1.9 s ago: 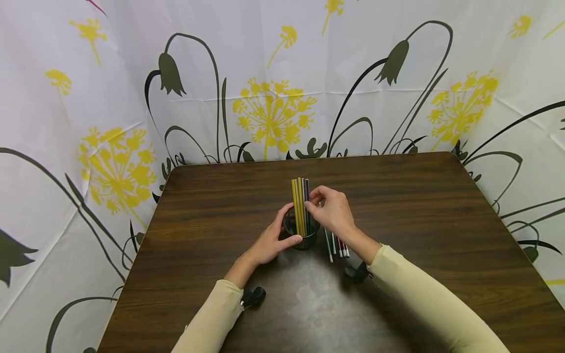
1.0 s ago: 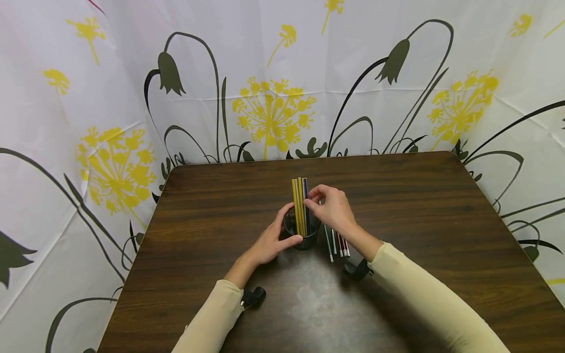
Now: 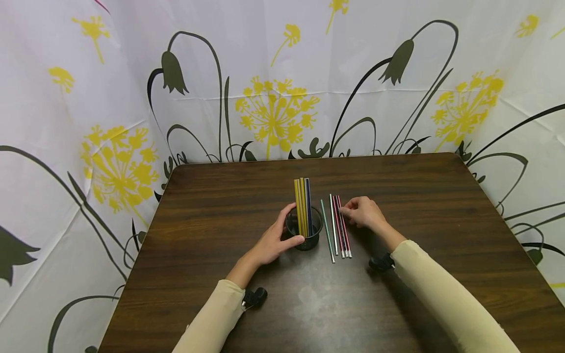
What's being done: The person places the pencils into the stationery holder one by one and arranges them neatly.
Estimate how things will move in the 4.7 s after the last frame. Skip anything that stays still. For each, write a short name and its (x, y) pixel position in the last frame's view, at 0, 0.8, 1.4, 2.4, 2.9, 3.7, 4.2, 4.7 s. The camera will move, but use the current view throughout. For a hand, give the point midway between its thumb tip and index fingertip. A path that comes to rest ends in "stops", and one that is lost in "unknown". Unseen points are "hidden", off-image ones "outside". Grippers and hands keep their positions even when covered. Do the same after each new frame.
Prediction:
red pencil: (344, 226) (350, 231) (356, 233) (318, 203) (312, 213) (310, 208) stops
right hand: (331, 210) (333, 214) (338, 217) (308, 195) (300, 207) (299, 201) stops

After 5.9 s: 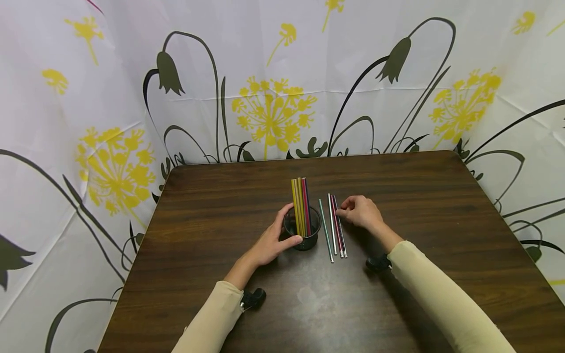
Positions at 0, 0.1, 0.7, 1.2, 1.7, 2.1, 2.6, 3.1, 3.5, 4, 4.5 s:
dark blue pencil: (340, 226) (340, 226) (350, 231) (350, 229) (337, 189) (319, 196) (307, 209) (306, 207) stops
right hand: (328, 210) (329, 211) (333, 217) (335, 214) (326, 181) (308, 188) (296, 204) stops

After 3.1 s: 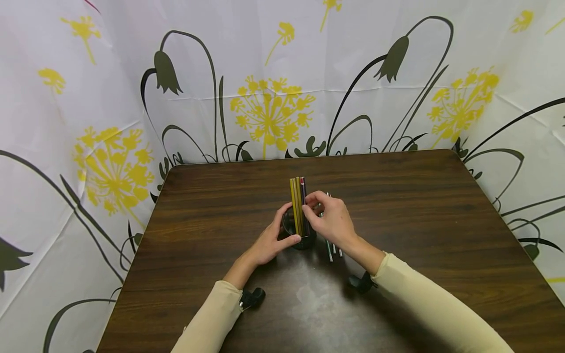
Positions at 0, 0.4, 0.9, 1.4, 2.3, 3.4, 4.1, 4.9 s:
red pencil: (336, 226) (336, 226) (336, 226) (336, 226) (336, 226) (347, 230) (351, 220) (313, 194)
right hand: (293, 205) (291, 201) (292, 201) (291, 203) (315, 189) (328, 215) (336, 204) (304, 186)

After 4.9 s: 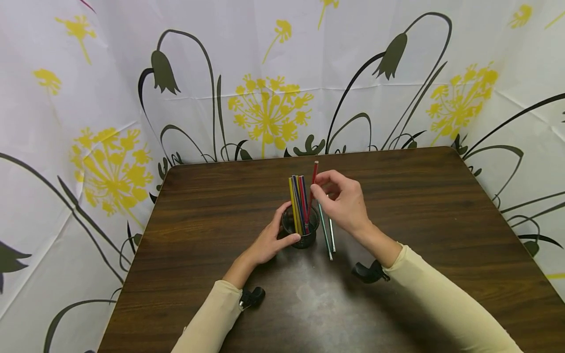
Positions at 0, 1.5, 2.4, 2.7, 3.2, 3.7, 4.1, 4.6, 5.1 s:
red pencil: (312, 193) (298, 202) stops
teal metallic pencil: (331, 228) (331, 228) (331, 228) (331, 228) (331, 228) (331, 228) (332, 222) (337, 222) (341, 209)
right hand: (303, 185) (285, 200) (288, 202) (288, 202) (309, 190) (318, 206) (318, 209) (322, 211) (327, 195)

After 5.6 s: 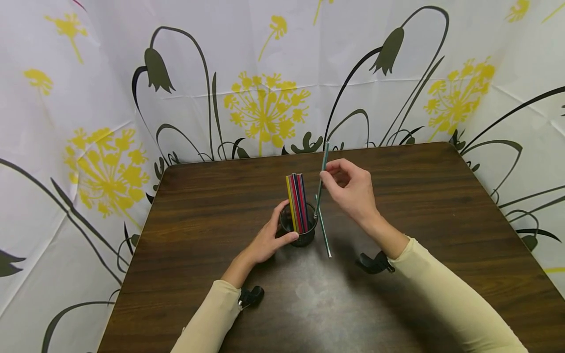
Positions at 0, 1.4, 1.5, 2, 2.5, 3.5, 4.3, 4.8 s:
teal metallic pencil: (321, 181) (293, 202) stops
light green metallic pencil: (323, 227) (323, 227) (323, 227) (323, 227) (323, 227) (323, 227) (333, 227) (329, 189)
right hand: (311, 173) (283, 203) (282, 203) (283, 201) (283, 201) (310, 211) (318, 214) (316, 180)

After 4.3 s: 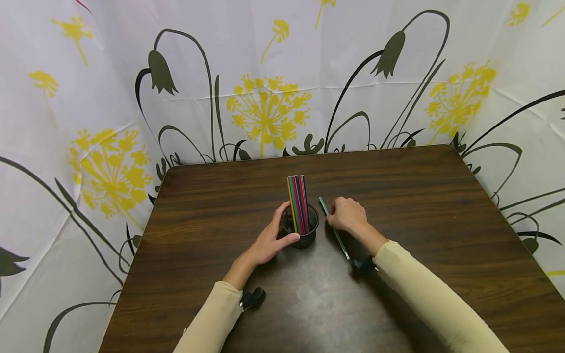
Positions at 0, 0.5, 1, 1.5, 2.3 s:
light green metallic pencil: (334, 228) (330, 191) (310, 191) (303, 206) (300, 202)
right hand: (319, 216) (317, 181) (299, 186) (293, 205) (290, 200)

